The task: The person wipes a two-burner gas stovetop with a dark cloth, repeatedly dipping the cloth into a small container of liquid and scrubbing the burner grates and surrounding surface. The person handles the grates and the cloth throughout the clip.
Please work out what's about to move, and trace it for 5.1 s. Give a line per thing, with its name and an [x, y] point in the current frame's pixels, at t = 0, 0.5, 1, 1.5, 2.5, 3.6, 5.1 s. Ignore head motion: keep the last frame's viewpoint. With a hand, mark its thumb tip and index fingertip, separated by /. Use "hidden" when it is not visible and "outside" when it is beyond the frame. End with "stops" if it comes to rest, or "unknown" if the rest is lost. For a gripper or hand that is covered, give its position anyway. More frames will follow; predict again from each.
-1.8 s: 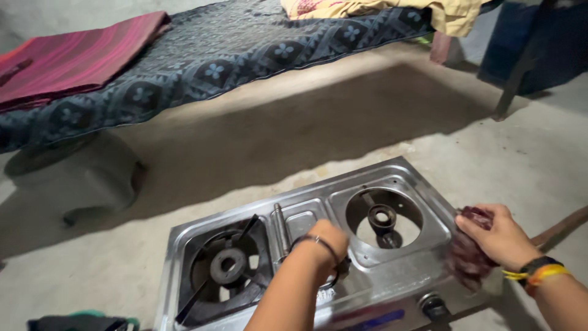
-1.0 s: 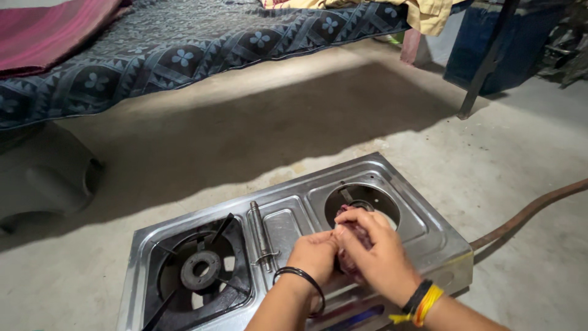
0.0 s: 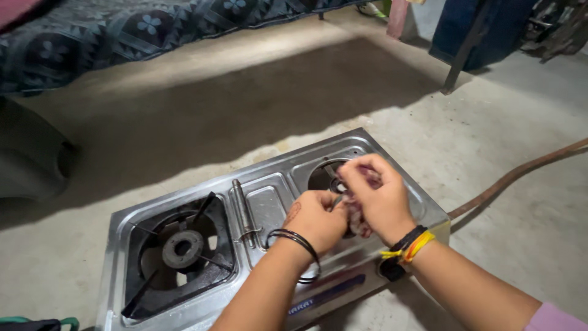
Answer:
maroon patterned cloth: [362, 200] [358, 197] [346, 187] [346, 182] [341, 198] [350, 205] [354, 209]
round dark perforated burner head: [339, 204] [342, 200] [329, 194] [323, 187] [322, 190] [335, 211] hidden
left hand: [344, 207]/[345, 216] [343, 197]/[351, 194] [327, 190]/[334, 183] [323, 188]/[321, 188] [322, 191]/[320, 199] [338, 210]/[342, 208] [358, 207]/[352, 215]
right hand: [348, 171]/[347, 169] [358, 162]/[353, 164] [337, 154]/[338, 148] [341, 159]/[345, 144] [343, 173]/[335, 172] [342, 182]/[340, 169] [358, 170]/[344, 175]

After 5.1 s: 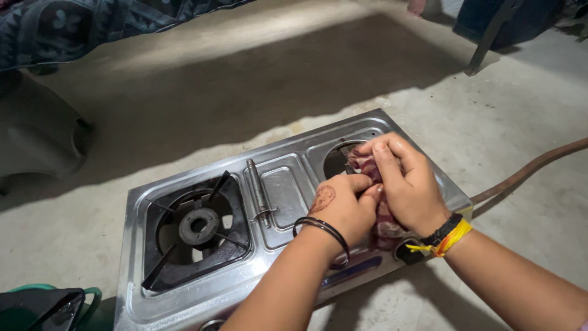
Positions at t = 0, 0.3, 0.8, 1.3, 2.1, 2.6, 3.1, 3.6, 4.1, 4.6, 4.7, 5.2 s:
maroon patterned cloth: [377, 188] [391, 175] [371, 158] [413, 197] [350, 169] [410, 175] [419, 198] [394, 157] [407, 174] [407, 172] [412, 171] [387, 181]
round dark perforated burner head: hidden hidden hidden [400, 172] [430, 170] [400, 193] [405, 184] [430, 181] [390, 179] [385, 154] [386, 157] [371, 161]
left hand: [381, 186]/[374, 195] [387, 170]/[388, 170] [379, 188]/[380, 190] [410, 168]/[411, 161] [439, 177]/[438, 171] [405, 207]/[403, 191] [428, 188]/[416, 174] [433, 188]/[439, 178] [403, 186]/[396, 175] [386, 153]/[376, 143] [398, 154]/[382, 142] [354, 147]/[357, 153]
right hand: [383, 147]/[366, 153] [400, 138]/[374, 148] [382, 133]/[368, 133] [416, 158]/[391, 163] [422, 153]/[369, 163] [432, 146]/[406, 142] [419, 163]/[384, 164] [420, 156]/[392, 158] [422, 128]/[392, 142] [420, 146]/[389, 153] [416, 142]/[384, 152] [392, 138]/[376, 141]

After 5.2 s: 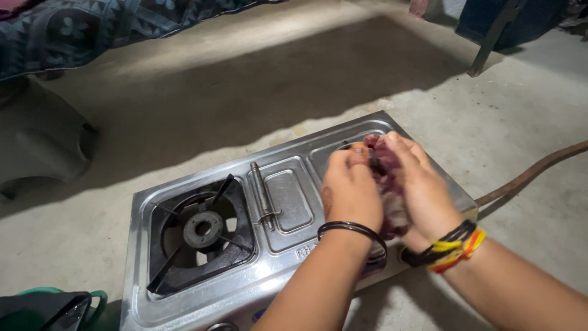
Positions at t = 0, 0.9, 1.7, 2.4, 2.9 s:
maroon patterned cloth: [389, 184] [361, 192] [366, 192] [357, 187] [363, 234]
round dark perforated burner head: [373, 164] hidden [329, 170] hidden hidden
left hand: [356, 150]/[359, 156] [320, 148]/[339, 160] [340, 144]/[331, 149] [333, 152]/[358, 157] [349, 152]/[354, 136]
right hand: [393, 141]/[377, 144] [368, 154]/[359, 150] [384, 149]/[357, 147] [347, 179]/[352, 161] [350, 178]/[345, 176]

